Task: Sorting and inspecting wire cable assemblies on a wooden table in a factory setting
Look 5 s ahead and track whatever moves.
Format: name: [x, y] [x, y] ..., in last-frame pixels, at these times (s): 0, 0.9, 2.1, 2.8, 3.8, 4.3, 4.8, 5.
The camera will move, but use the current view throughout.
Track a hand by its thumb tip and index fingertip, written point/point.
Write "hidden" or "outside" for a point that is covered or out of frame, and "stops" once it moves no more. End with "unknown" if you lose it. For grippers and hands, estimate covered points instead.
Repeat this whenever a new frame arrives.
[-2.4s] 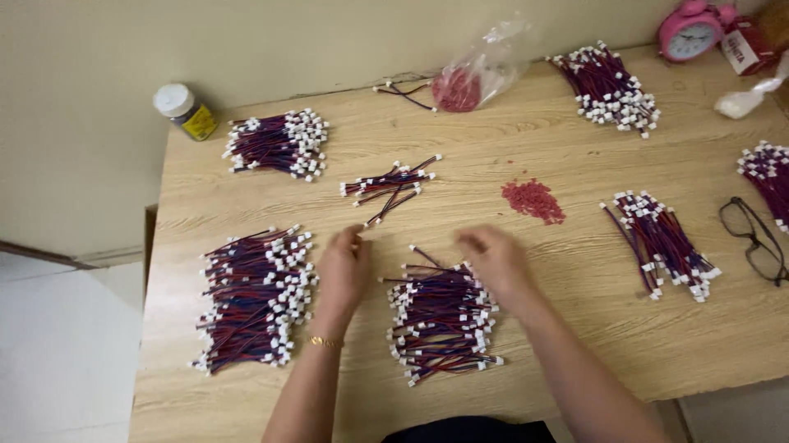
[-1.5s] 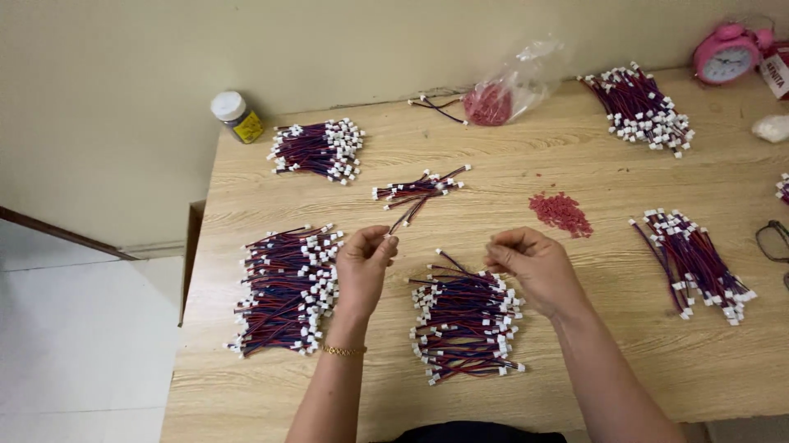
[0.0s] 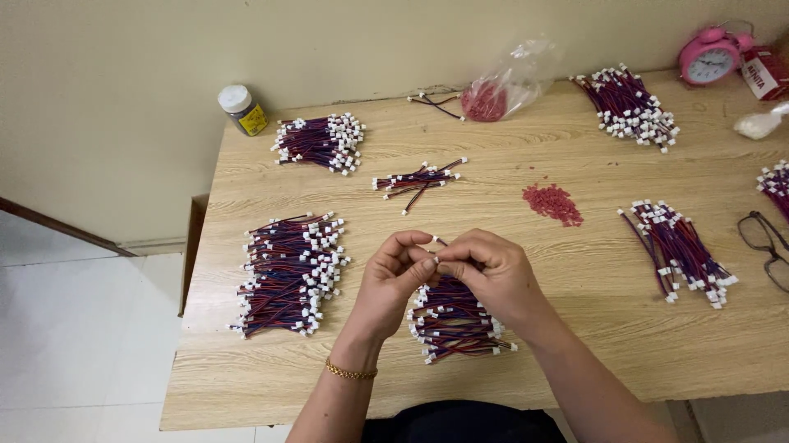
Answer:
red and blue cable with white connectors: hidden [410, 185] [411, 191] [426, 240] [470, 249] [477, 257] [472, 264] [470, 266]
left hand: [434, 259]/[428, 238] [433, 278]/[429, 251] [393, 201]/[385, 203] [393, 240]/[390, 234] [424, 254]/[427, 245] [432, 255]/[429, 245] [435, 262]/[428, 245] [433, 263]/[427, 246]
right hand: [437, 264]/[434, 255] [434, 279]/[431, 272] [549, 230]/[545, 215] [533, 237]/[534, 227] [454, 257]/[450, 253] [448, 256]/[443, 249] [443, 264]/[438, 253] [438, 269]/[435, 260]

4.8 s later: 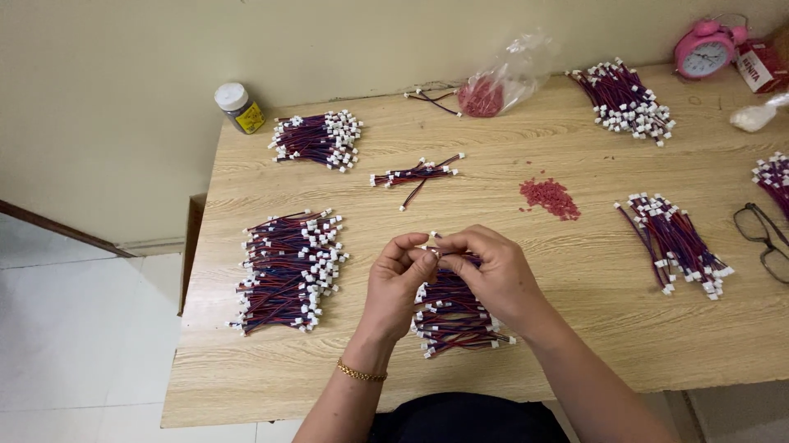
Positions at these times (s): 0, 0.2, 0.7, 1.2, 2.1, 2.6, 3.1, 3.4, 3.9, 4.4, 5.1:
red and blue cable with white connectors: [427, 177] [427, 177] [427, 177] [427, 177] [427, 181] [430, 178] [434, 186] [432, 191] [439, 190] stops
red and blue cable with white connectors: hidden hidden hidden hidden hidden hidden hidden hidden hidden [425, 207] [464, 238]
left hand: [432, 255]/[425, 239] [430, 257]/[423, 240] [431, 263]/[424, 244] [412, 241]/[409, 231] [405, 213]/[399, 212] [401, 201]/[400, 194] [399, 198]/[398, 197] [401, 216]/[396, 208] [411, 183]/[411, 180] [420, 191]/[427, 188] [439, 233]/[430, 215]
right hand: [439, 257]/[435, 245] [435, 261]/[432, 253] [442, 269]/[438, 260] [456, 259]/[449, 251] [537, 209]/[536, 211] [538, 212]/[536, 205] [526, 210]/[529, 210] [529, 212]/[534, 212] [522, 216]/[518, 213] [475, 222]/[473, 214] [447, 233]/[447, 228]

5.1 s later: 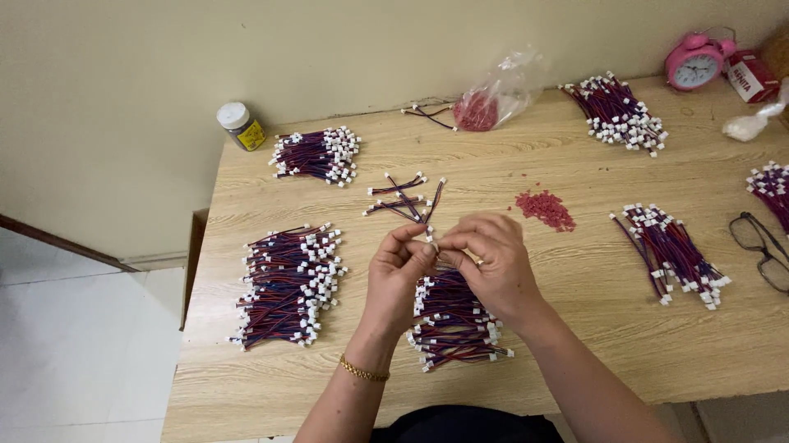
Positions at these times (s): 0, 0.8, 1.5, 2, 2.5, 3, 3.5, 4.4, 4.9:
red and blue cable with white connectors: [459, 251] [461, 274] [451, 268] [471, 262] stops
red and blue cable with white connectors: hidden hidden hidden hidden [408, 204] [416, 209] [429, 190] [453, 259] [460, 267]
left hand: [433, 247]/[424, 229] [430, 275]/[423, 251] [403, 259]/[397, 247] [387, 208]/[392, 201] [402, 205]/[406, 200] [393, 208]/[393, 207] [404, 216]/[405, 210] [425, 250]/[428, 248] [430, 257]/[422, 246]
right hand: [439, 248]/[439, 243] [439, 279]/[435, 269] [432, 272]/[419, 268] [505, 250]/[499, 242] [502, 233]/[500, 227] [504, 213]/[510, 214] [536, 219]/[530, 229] [453, 263]/[451, 255] [447, 267]/[444, 262]

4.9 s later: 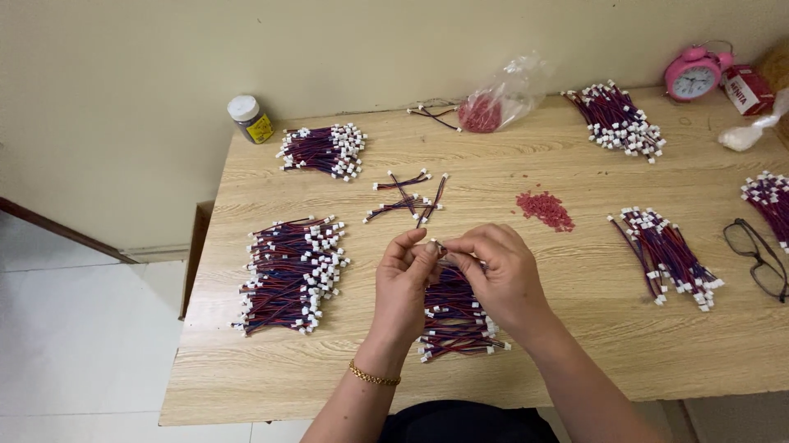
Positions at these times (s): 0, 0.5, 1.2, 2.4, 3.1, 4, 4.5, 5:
red and blue cable with white connectors: [411, 204] [411, 204] [411, 204] [411, 204] [419, 210] [415, 203] [446, 202] [483, 220]
left hand: [432, 244]/[425, 234] [436, 250]/[427, 234] [440, 257]/[431, 234] [424, 231]/[414, 217] [393, 218]/[390, 205] [395, 212]/[392, 207] [416, 212]/[415, 207] [430, 238]/[424, 219]
right hand: [449, 251]/[446, 245] [441, 254]/[442, 244] [454, 269]/[448, 258] [424, 234]/[406, 230] [531, 275]/[532, 294] [513, 211]/[516, 213] [484, 214]/[482, 206] [451, 246]/[449, 238]

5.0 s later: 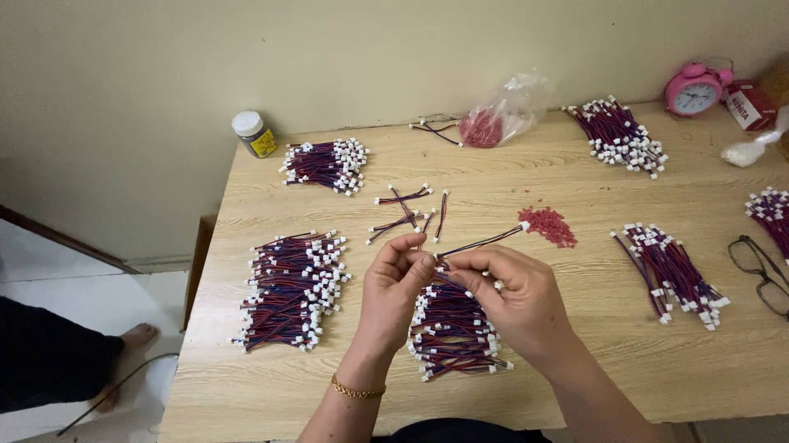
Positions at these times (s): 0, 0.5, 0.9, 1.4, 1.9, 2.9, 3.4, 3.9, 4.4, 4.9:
red and blue cable with white connectors: [443, 215] [443, 215] [443, 215] [443, 215] [443, 215] [443, 215] [443, 215] [443, 215] [443, 212] [441, 242]
red and blue cable with white connectors: [483, 242] [472, 279] [458, 285] [453, 278] [460, 277] [467, 283] [463, 280] hidden hidden hidden
left hand: [430, 258]/[424, 238] [441, 272]/[435, 248] [439, 277]/[434, 255] [432, 277]/[429, 255] [437, 274]/[434, 252] [438, 286]/[436, 258] [436, 289]/[438, 271] [442, 248]/[430, 238] [428, 238]/[423, 233] [411, 261]/[407, 255]
right hand: [451, 269]/[449, 261] [452, 277]/[448, 270] [449, 283]/[440, 276] [439, 283]/[430, 273] [439, 277]/[436, 269] [449, 288]/[442, 282] [444, 290]/[436, 285] [512, 250]/[512, 240] [522, 238]/[528, 235] [524, 240]/[527, 232]

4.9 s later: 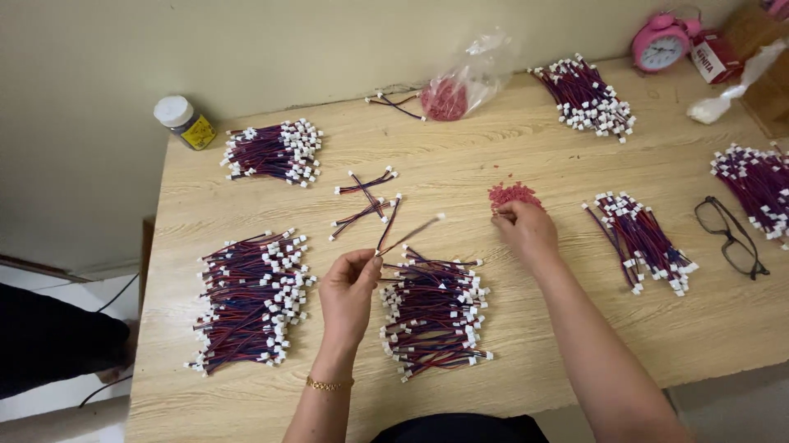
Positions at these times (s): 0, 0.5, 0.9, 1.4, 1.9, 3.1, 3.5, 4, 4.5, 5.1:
red and blue cable with white connectors: [409, 235] [414, 257] [432, 271] [440, 291] [439, 301] [438, 311] [441, 332] hidden hidden hidden
left hand: [379, 260]/[374, 253] [376, 261]/[374, 253] [394, 271]/[394, 262] [403, 292]/[403, 279] [405, 300]/[402, 283] [405, 311]/[403, 286] [409, 340]/[411, 321] [395, 285]/[391, 277] [382, 262]/[373, 253] [379, 257]/[370, 257]
right hand: [497, 220]/[499, 211] [506, 228]/[510, 223] [462, 273]/[459, 257] [416, 296]/[414, 290] [414, 307]/[411, 295] [410, 317]/[406, 311] [415, 335]/[410, 337] [483, 232]/[485, 223] [487, 212]/[496, 213] [493, 247]/[489, 239]

